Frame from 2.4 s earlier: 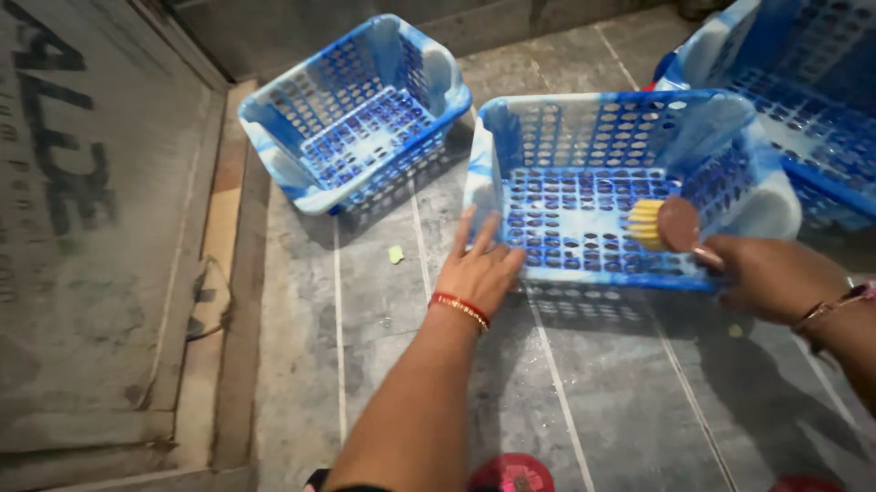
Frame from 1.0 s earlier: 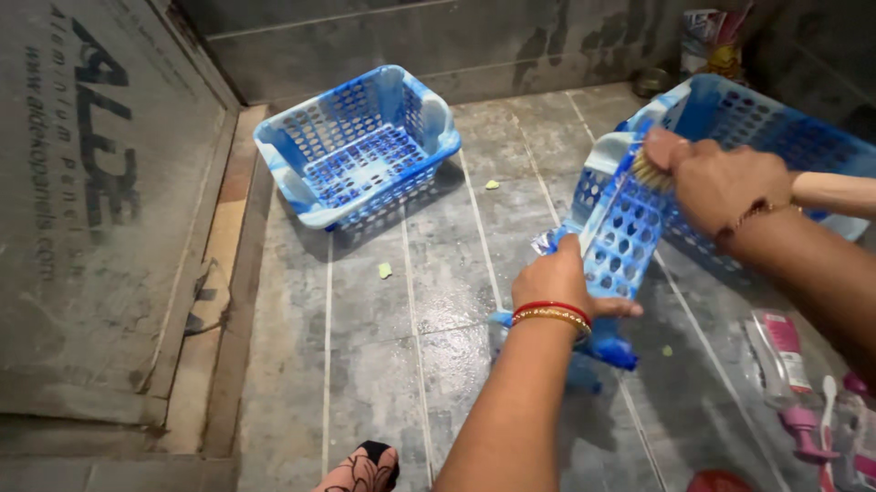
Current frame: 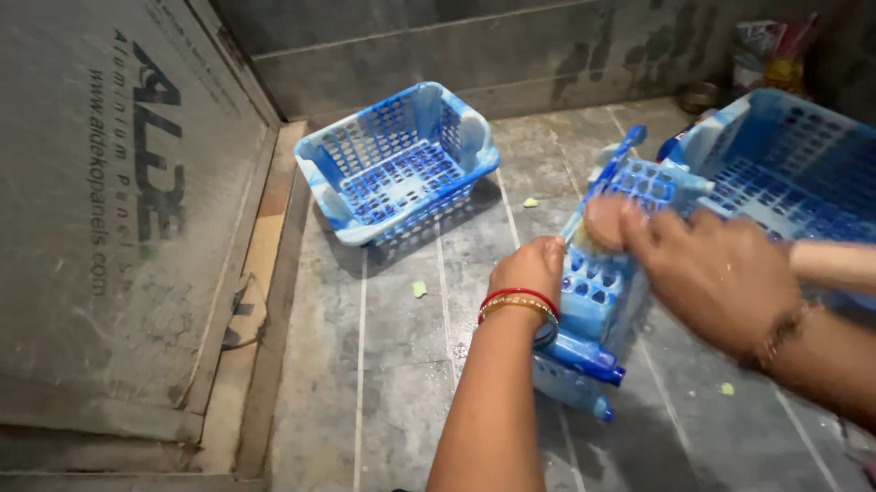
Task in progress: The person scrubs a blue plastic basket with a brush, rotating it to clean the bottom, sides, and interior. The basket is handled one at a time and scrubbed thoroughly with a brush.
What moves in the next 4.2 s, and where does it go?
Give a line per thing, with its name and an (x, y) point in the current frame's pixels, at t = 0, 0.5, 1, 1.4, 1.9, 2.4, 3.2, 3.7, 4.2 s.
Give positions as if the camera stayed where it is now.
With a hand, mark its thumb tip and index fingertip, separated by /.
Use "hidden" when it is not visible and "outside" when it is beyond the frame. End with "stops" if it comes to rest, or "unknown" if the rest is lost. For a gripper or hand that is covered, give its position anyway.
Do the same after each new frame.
blue and white perforated plastic basket: (602, 280) (606, 274) (612, 306) (612, 311) (625, 316) (614, 317) (606, 224) (605, 233) (626, 254)
long-handled scrub brush with yellow bristles: (609, 223) (592, 228) (613, 249) (605, 250) (601, 283) (607, 295) (708, 228) (760, 120) (702, 170)
left hand: (561, 237)/(559, 245) (559, 227)/(555, 234) (521, 272)/(516, 265) (518, 279)/(515, 262) (522, 286)/(517, 269) (509, 310)/(506, 297) (521, 262)/(513, 271) (586, 304)/(543, 302) (670, 140)/(594, 179)
right hand: (671, 249)/(654, 219) (671, 258)/(638, 219) (681, 289)/(631, 238) (682, 294)/(632, 243) (683, 324)/(628, 275) (688, 324)/(637, 283) (747, 268)/(725, 231) (748, 157)/(736, 171) (693, 235)/(682, 215)

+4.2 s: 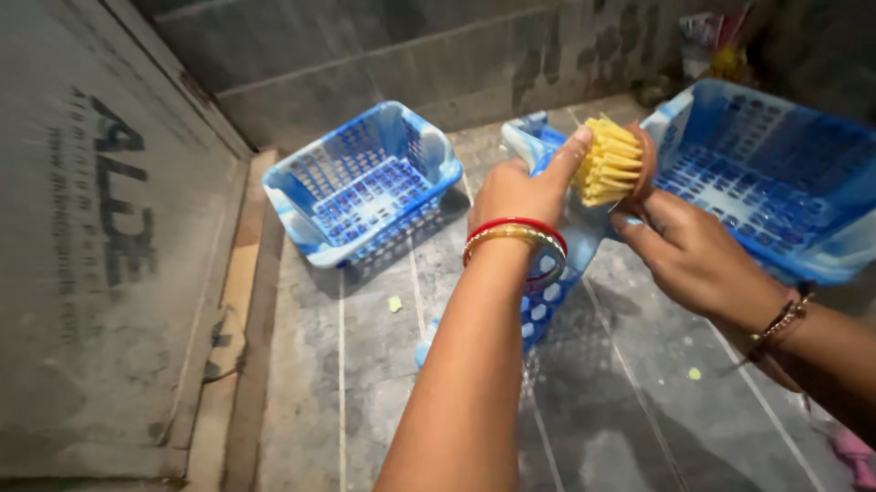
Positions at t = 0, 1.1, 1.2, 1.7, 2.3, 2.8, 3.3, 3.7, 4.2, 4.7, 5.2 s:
blue and white perforated plastic basket: (564, 246) (633, 280) (638, 289) (636, 302) (641, 300) (639, 306) (640, 296) (641, 298) (636, 287) (634, 298) (646, 297)
long-handled scrub brush with yellow bristles: (624, 164) (627, 236) (628, 236) (580, 213) (641, 178) (594, 220) (658, 191) (650, 245) (688, 216) (636, 231) (630, 191)
left hand: (583, 141)/(532, 180) (568, 220)/(531, 214) (561, 217)/(537, 197) (538, 218)/(535, 210) (551, 223)/(542, 208) (553, 223)/(544, 206) (548, 220)/(539, 205) (549, 217)/(537, 203) (547, 217)/(531, 203) (550, 219)/(534, 203) (563, 221)/(551, 204)
right hand: (621, 223)/(615, 205) (712, 268)/(670, 243) (718, 266)/(702, 257) (656, 219)/(647, 206) (697, 207)/(663, 191) (677, 228)/(644, 210) (714, 214)/(663, 197) (735, 256)/(688, 240) (751, 244)/(716, 230) (709, 239)/(660, 225) (690, 215)/(658, 200)

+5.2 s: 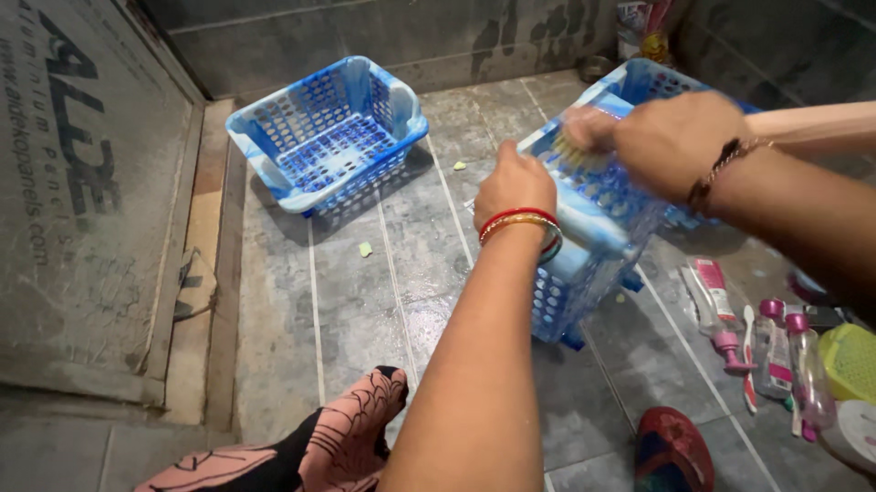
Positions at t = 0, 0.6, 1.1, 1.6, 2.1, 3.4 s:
long-handled scrub brush with yellow bristles: (583, 134) (556, 155) (599, 133) (589, 137) (580, 152) (588, 154)
right hand: (629, 152)/(604, 143) (618, 166)/(600, 150) (643, 156)/(608, 143) (642, 156)/(623, 145) (632, 152)/(604, 145) (618, 162)/(604, 154)

